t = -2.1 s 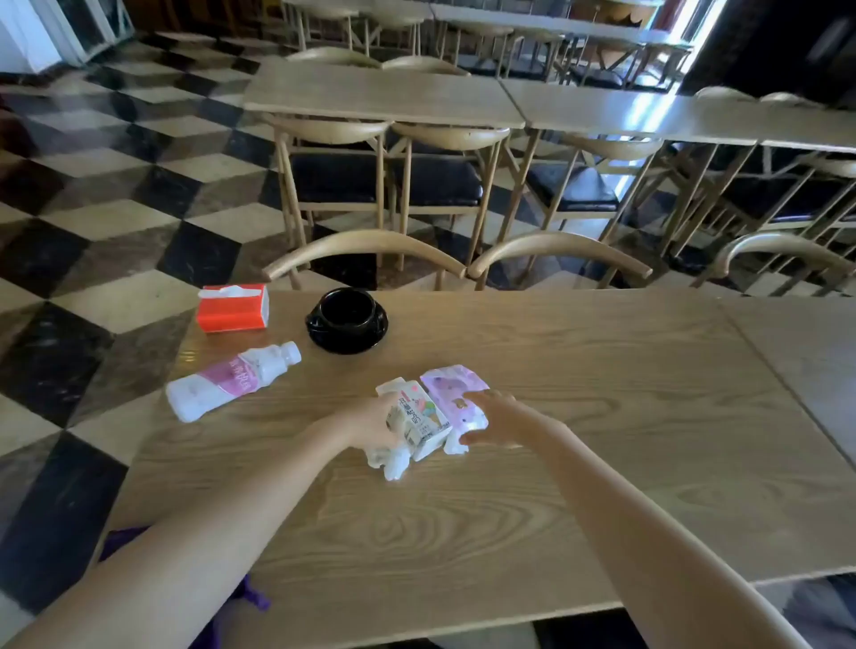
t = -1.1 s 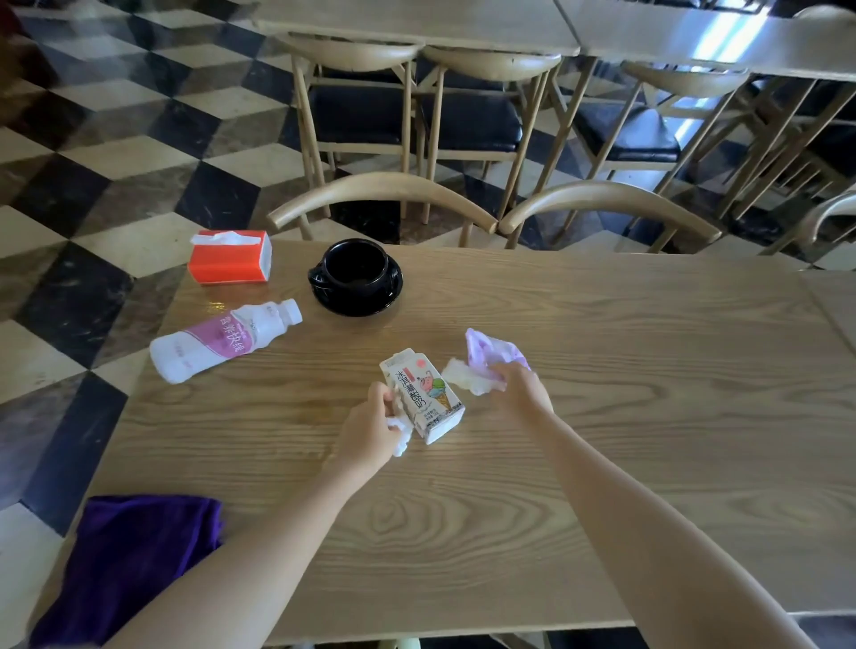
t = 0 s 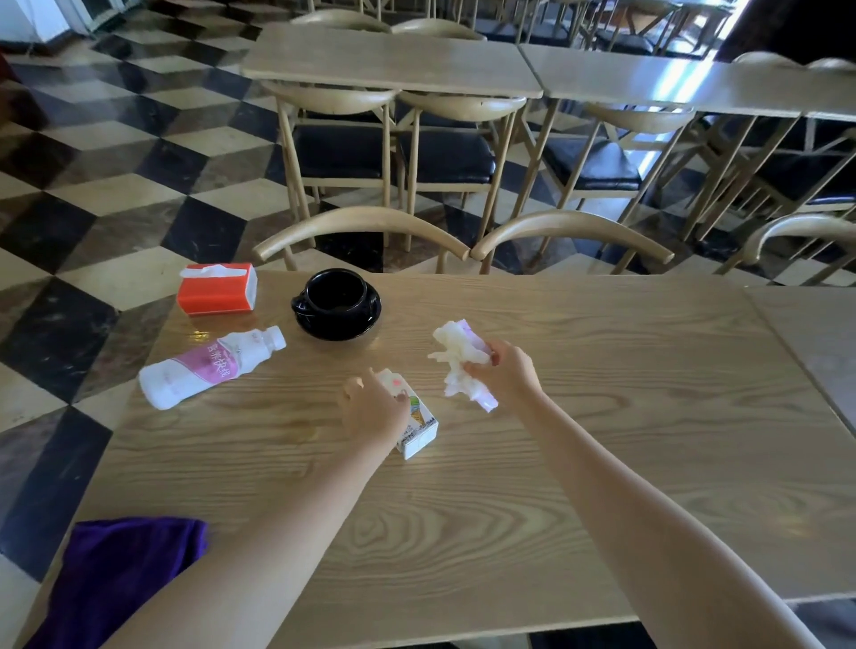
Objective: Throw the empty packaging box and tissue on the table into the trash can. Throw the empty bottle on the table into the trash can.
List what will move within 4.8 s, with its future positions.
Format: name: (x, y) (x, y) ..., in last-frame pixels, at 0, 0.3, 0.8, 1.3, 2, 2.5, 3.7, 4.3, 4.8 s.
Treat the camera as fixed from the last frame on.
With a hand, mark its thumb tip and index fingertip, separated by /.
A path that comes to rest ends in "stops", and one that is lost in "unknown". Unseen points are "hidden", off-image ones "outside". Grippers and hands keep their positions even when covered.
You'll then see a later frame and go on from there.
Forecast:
small white drink carton: (412, 419) (400, 393) (340, 363) outside outside outside outside stops
purple wrapper with crumpled tissue: (464, 359) (467, 375) (399, 335) (41, 360) outside (159, 634) (193, 635) stops
left hand: (399, 392)/(369, 368) (440, 406)/(388, 376) (353, 383)/(313, 322) outside outside outside outside outside (2, 436)/(12, 417)
right hand: (467, 366)/(475, 364) (479, 392)/(485, 392) (413, 355)/(416, 351) (12, 382)/(5, 388) outside outside/(124, 644) outside outside (87, 425)/(112, 384)

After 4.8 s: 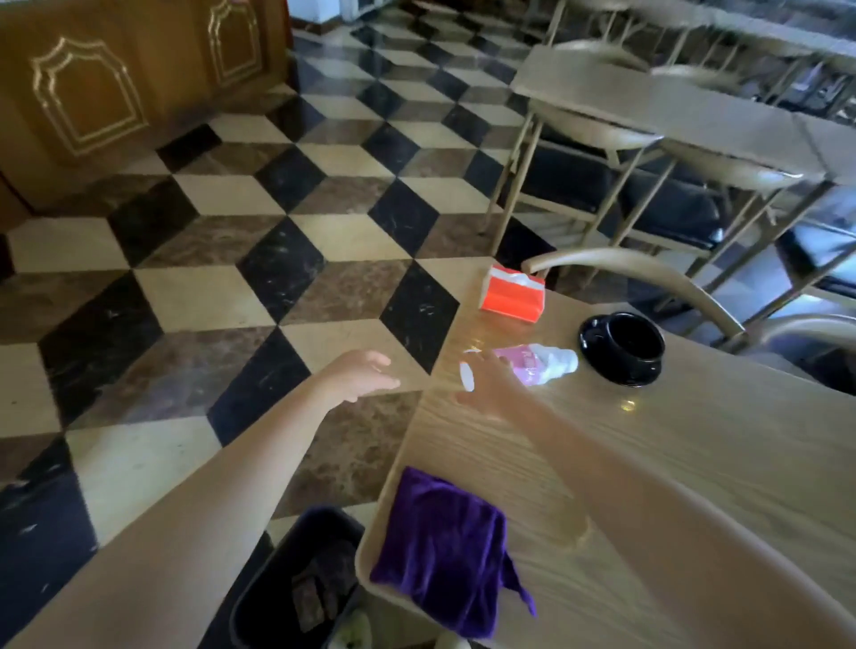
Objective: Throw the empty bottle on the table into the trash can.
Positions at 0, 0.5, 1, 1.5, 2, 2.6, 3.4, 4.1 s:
white bottle with pink label: (524, 365) (504, 371) (449, 368) (263, 473) (246, 573) (316, 588) (315, 602) (315, 602)
left hand: (401, 378)/(390, 360) (508, 388)/(499, 342) (458, 386)/(448, 349) (261, 526)/(239, 476) (236, 597)/(221, 580) (284, 620)/(277, 599) (245, 609)/(245, 595) (287, 500)/(294, 464)
right hand: (454, 393)/(463, 361) (545, 380)/(541, 338) (497, 373)/(481, 329) (286, 449)/(285, 428) (226, 578)/(242, 552) (308, 584)/(312, 567) (278, 614)/(287, 568) (347, 509)/(357, 454)

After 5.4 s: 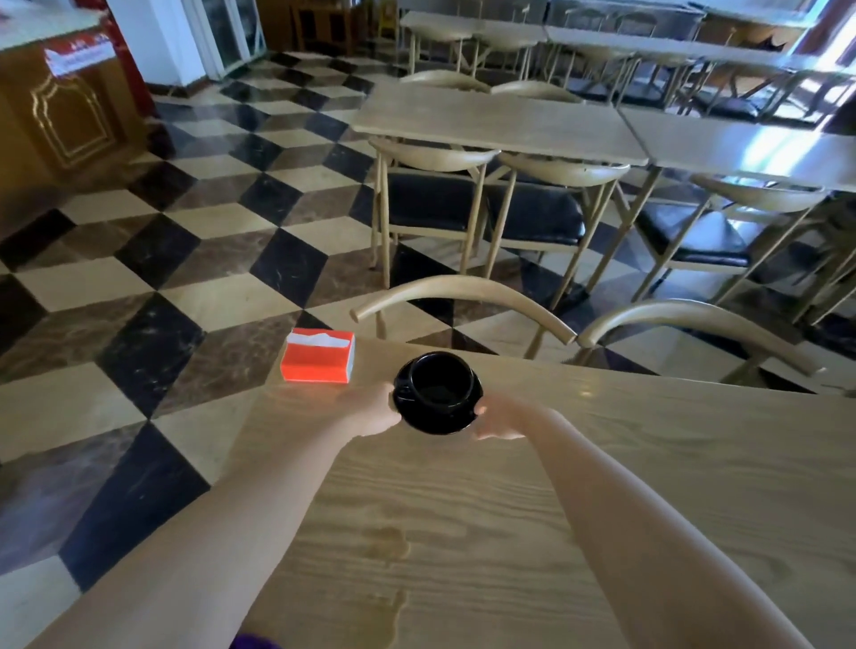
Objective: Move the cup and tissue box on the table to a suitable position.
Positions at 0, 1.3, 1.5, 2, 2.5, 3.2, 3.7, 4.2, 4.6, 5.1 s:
black cup and saucer: (437, 392) (504, 406) (556, 411) (669, 426) (693, 441) (685, 441) stops
left hand: (396, 412)/(397, 402) (463, 391)/(475, 392) (515, 397)/(519, 395) (631, 424)/(624, 401) (663, 438)/(656, 422) (640, 434)/(627, 401) (504, 414)/(497, 398) (318, 409)/(312, 394) (288, 368)/(270, 350) (300, 362)/(297, 352)
right hand: (470, 434)/(474, 412) (555, 439)/(537, 423) (608, 444)/(590, 428) (725, 452)/(696, 438) (742, 468)/(713, 444) (753, 436)/(738, 418) (586, 396)/(588, 372) (393, 407)/(404, 374) (333, 388)/(351, 359) (339, 372)/(340, 365)

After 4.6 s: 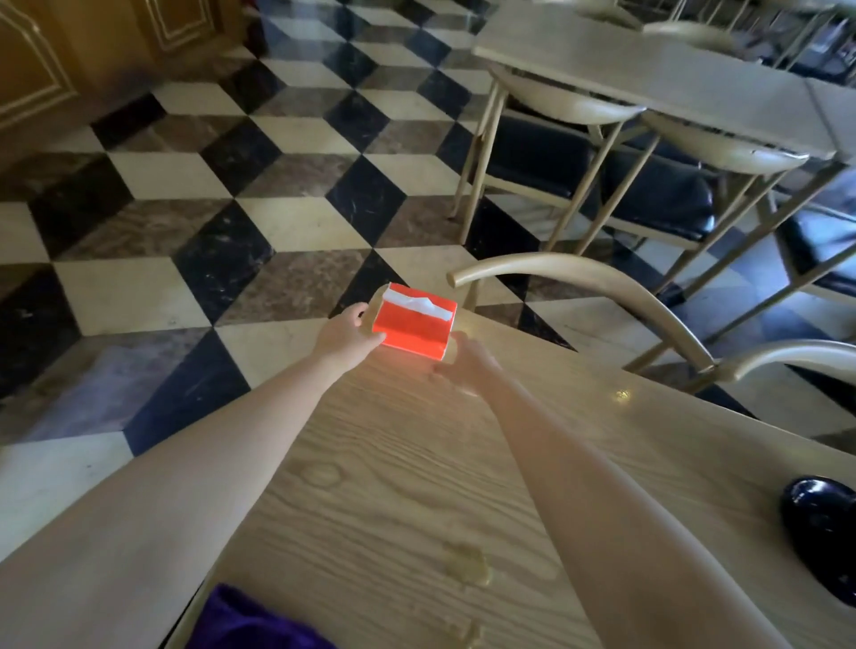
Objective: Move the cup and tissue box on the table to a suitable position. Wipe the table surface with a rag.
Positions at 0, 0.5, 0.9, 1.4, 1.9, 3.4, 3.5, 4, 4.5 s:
orange tissue box: (413, 321) (418, 320) (476, 312) (695, 322) outside outside stops
left hand: (385, 332)/(366, 303) (397, 326)/(393, 312) (465, 319)/(453, 298) (728, 339)/(700, 299) outside outside/(834, 648) outside/(810, 641) (511, 613)/(503, 555) outside/(229, 587)
right hand: (429, 366)/(451, 333) (438, 347)/(438, 338) (506, 347)/(503, 341) (769, 384)/(758, 369) outside outside outside (627, 619)/(613, 553) outside/(309, 627)

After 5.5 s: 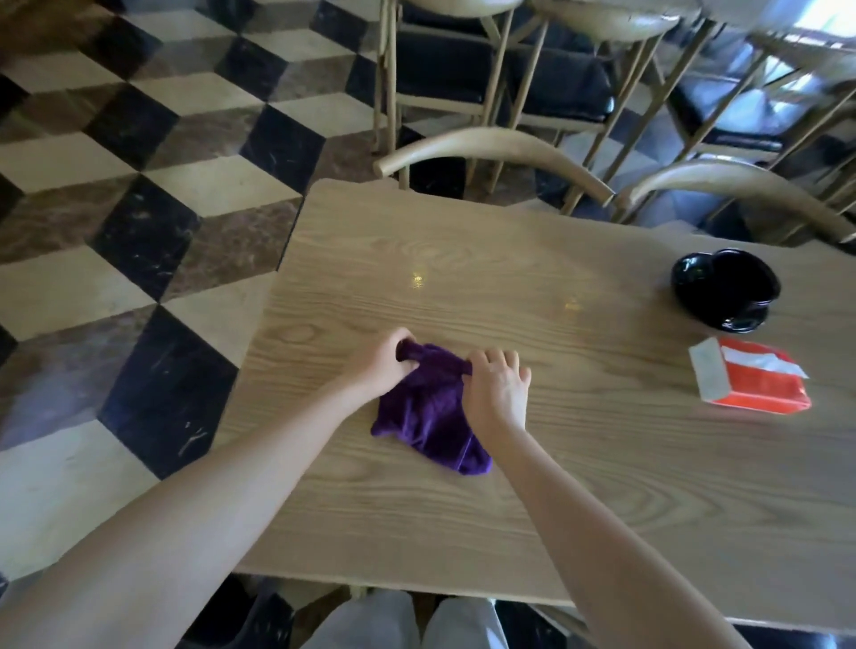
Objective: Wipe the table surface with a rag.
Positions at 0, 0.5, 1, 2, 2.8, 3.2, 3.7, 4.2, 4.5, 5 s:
purple rag: (431, 408) (437, 395) (469, 293) (464, 223) (369, 214) (543, 246) (495, 255) (332, 265) (348, 273) (497, 288)
left hand: (416, 361)/(414, 345) (375, 297)/(369, 264) (375, 286)/(363, 257) (366, 286)/(354, 268) (335, 321)/(326, 291) (334, 320)/(324, 290) (332, 317)/(324, 290) (320, 399)/(317, 359) stops
right hand: (471, 376)/(470, 363) (392, 439)/(406, 384) (433, 296)/(447, 268) (435, 217)/(442, 201) (347, 223)/(345, 203) (518, 239)/(525, 225) (464, 245)/(478, 231) (299, 273)/(305, 247) (324, 285)/(324, 256) (472, 290)/(480, 267)

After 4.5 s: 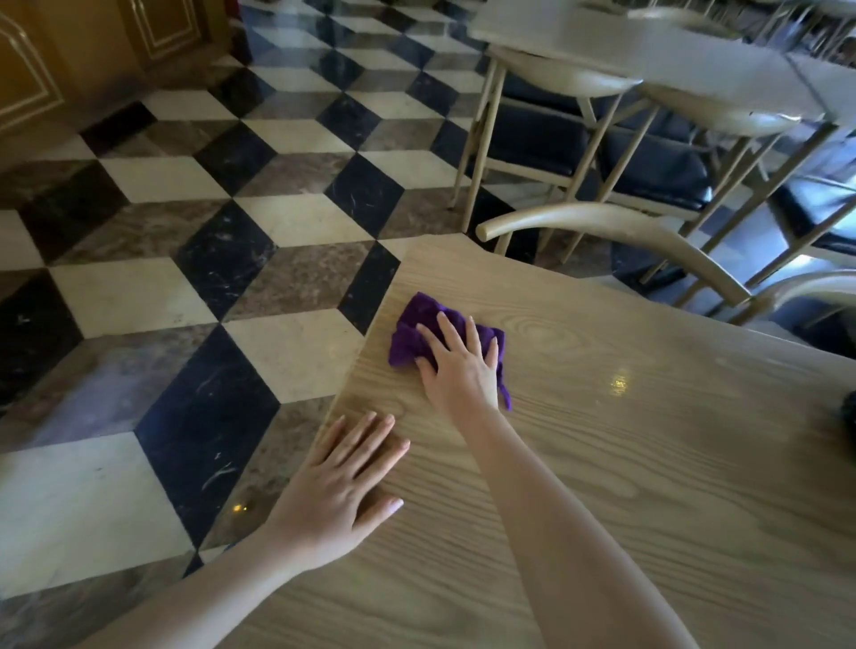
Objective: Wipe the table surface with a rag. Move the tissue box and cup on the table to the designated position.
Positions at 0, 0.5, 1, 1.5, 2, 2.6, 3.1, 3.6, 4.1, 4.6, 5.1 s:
purple rag: (447, 344) (616, 390) (701, 461) (567, 424) (394, 422) (601, 495) (648, 601) (376, 572) (319, 610) (322, 621) (322, 621)
left hand: (398, 498)/(400, 439) (397, 494)/(399, 437) (396, 491)/(395, 439) (396, 493)/(395, 436) (331, 637)/(328, 550) (328, 640)/(316, 556) (325, 640)/(316, 554) (283, 598)/(294, 536) (225, 648)/(239, 587) (314, 551)/(318, 499) (611, 471)/(612, 466)
right hand: (419, 354)/(423, 320) (590, 389)/(599, 362) (669, 459)/(687, 436) (528, 411)/(550, 391) (353, 462)/(359, 418) (596, 563)/(581, 506) (606, 617)/(633, 580) (293, 631)/(346, 556) outside/(327, 589) (377, 620)/(386, 566) (747, 571)/(722, 528)

